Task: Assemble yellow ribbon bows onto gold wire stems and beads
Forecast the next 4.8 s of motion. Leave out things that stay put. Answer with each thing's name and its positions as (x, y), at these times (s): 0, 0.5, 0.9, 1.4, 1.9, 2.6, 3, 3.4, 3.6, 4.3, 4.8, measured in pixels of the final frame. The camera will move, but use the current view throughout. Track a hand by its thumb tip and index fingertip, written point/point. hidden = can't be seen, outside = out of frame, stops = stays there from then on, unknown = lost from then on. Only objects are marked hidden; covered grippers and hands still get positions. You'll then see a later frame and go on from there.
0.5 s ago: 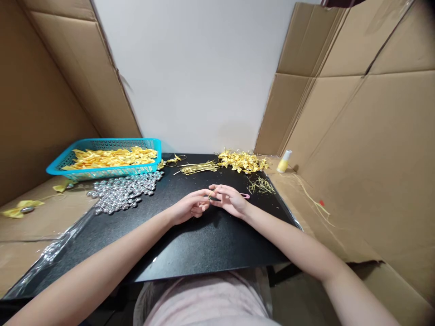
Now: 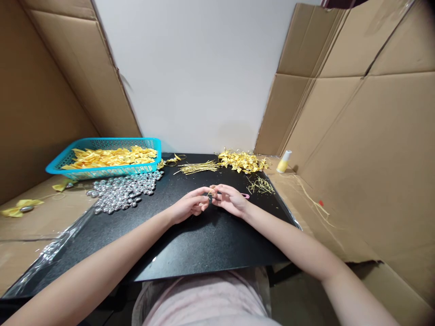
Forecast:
gold wire stem: (208, 197) (201, 200) (200, 201) (200, 202) (201, 201) (201, 201) (202, 200) (205, 197) (206, 198) (208, 202) (209, 201)
left hand: (210, 198)/(213, 194) (212, 194)/(209, 199) (211, 197)/(211, 201) (209, 198)/(209, 201) (210, 197)/(211, 202) (211, 200)/(213, 201) (208, 196)/(210, 198) (208, 196)/(208, 199) (209, 198)/(206, 202) (210, 202)/(209, 206) (209, 201)/(209, 205)
right hand: (215, 188)/(216, 189) (214, 189)/(215, 191) (216, 189)/(215, 190) (214, 192)/(215, 194) (210, 197)/(213, 198) (212, 195)/(214, 198) (213, 196)/(213, 196) (211, 199)/(209, 201) (212, 198)/(212, 202) stops

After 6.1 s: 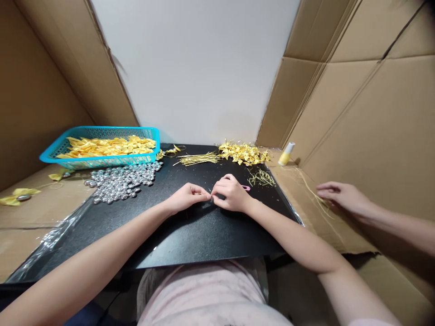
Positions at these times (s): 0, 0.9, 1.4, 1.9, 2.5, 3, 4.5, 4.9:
pink thread snips: (245, 187) (245, 187) (245, 187) (245, 187) (245, 187) (245, 187) (223, 181) (222, 183)
gold wire stem: (209, 195) (209, 193) (209, 193) (204, 201) (201, 200) (191, 209) stops
left hand: (213, 198)/(207, 204) (212, 195)/(206, 201) (210, 193)/(207, 199) (212, 195)/(215, 194) (212, 195)/(207, 198) (211, 197)/(211, 199) (210, 187)/(212, 189) (208, 185)/(211, 189)
right hand: (214, 196)/(214, 199) (212, 195)/(212, 197) (214, 193)/(214, 195) (213, 194)/(214, 197) (218, 193)/(216, 193) (212, 196)/(210, 196) (223, 184)/(223, 181) (221, 186)/(222, 181)

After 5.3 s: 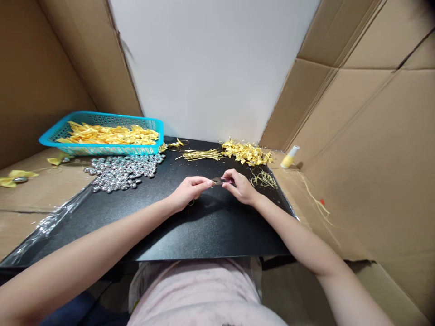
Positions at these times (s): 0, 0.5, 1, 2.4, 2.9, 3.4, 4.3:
gold wire stem: (192, 202) (192, 203) (193, 203) (188, 157) (189, 155) (191, 169) (214, 168)
left hand: (213, 183)/(213, 187) (214, 186)/(213, 191) (214, 186)/(212, 191) (188, 161)/(173, 172) (186, 158)/(170, 168) (205, 141)/(203, 144) (223, 239)/(222, 241)
right hand: (223, 184)/(224, 180) (222, 185)/(223, 182) (222, 185)/(223, 183) (197, 229)/(189, 207) (239, 230)/(231, 201) (209, 192)/(190, 198) (213, 172)/(214, 175)

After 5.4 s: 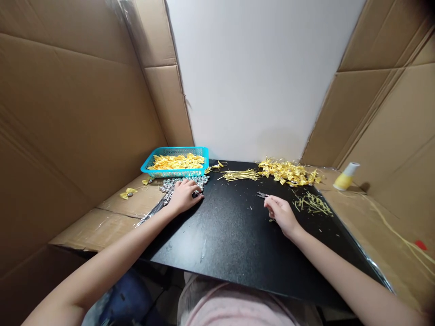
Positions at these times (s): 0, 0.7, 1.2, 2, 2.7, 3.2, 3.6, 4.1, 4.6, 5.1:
yellow ribbon bow: hidden hidden hidden hidden (223, 164) (252, 210) (251, 214) (253, 210) (253, 215) (254, 209)
left hand: (203, 196)/(200, 194) (195, 162)/(188, 160) (192, 164)/(188, 161) (198, 162)/(196, 159) (221, 160)/(220, 162) (251, 207)/(250, 206) (248, 211)/(246, 213) (249, 208)/(246, 210) (256, 214)/(255, 209) (251, 209)/(251, 202)
right hand: (265, 200)/(267, 208) (264, 202)/(269, 211) (268, 198)/(274, 210) (269, 198)/(274, 210) (259, 202)/(273, 205) (255, 206)/(268, 206) (258, 213)/(264, 217) (258, 208)/(263, 210) (259, 209)/(270, 211) (256, 211)/(266, 210)

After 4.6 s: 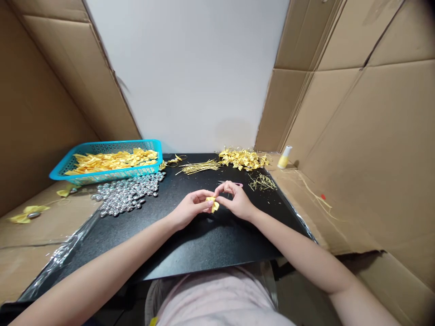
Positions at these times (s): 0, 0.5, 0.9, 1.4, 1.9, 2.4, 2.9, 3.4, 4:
yellow ribbon bow: (213, 204) (213, 198) (213, 206) (212, 209) (213, 215) stops
left hand: (215, 203)/(215, 198) (210, 198)/(210, 192) (208, 206)/(208, 208) (212, 208)/(209, 211) (213, 211)/(209, 215) (213, 212)/(209, 215) (213, 211)/(207, 216) stops
right hand: (217, 197)/(227, 197) (215, 200)/(224, 196) (214, 206)/(227, 199) (220, 206)/(221, 210) (219, 210)/(222, 213) stops

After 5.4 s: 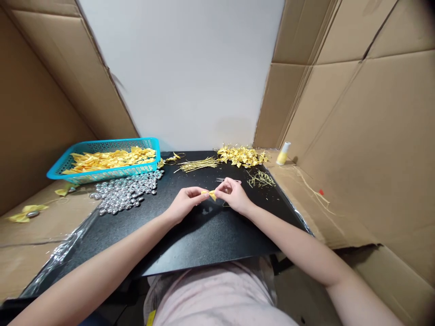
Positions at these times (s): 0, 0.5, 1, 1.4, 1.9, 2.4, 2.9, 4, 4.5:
gold wire stem: (225, 204) (226, 203) (228, 202) (218, 193) (219, 136) (226, 167) (229, 172) (230, 171) (231, 169)
yellow ribbon bow: (210, 194) (207, 196) (209, 189) (206, 185) (205, 113) (201, 121) (198, 122) stops
left hand: (211, 196)/(211, 197) (205, 189)/(211, 194) (210, 199)/(206, 195) (206, 192)/(206, 186) (207, 116)/(205, 101) (200, 131)/(200, 106) (200, 133)/(198, 105) (199, 138)/(199, 109) (202, 136)/(198, 107)
right hand: (212, 192)/(227, 189) (214, 193)/(226, 194) (227, 183)/(228, 197) (216, 192)/(214, 194) (229, 106)/(226, 126) (218, 125)/(220, 145) (219, 129)/(222, 148) stops

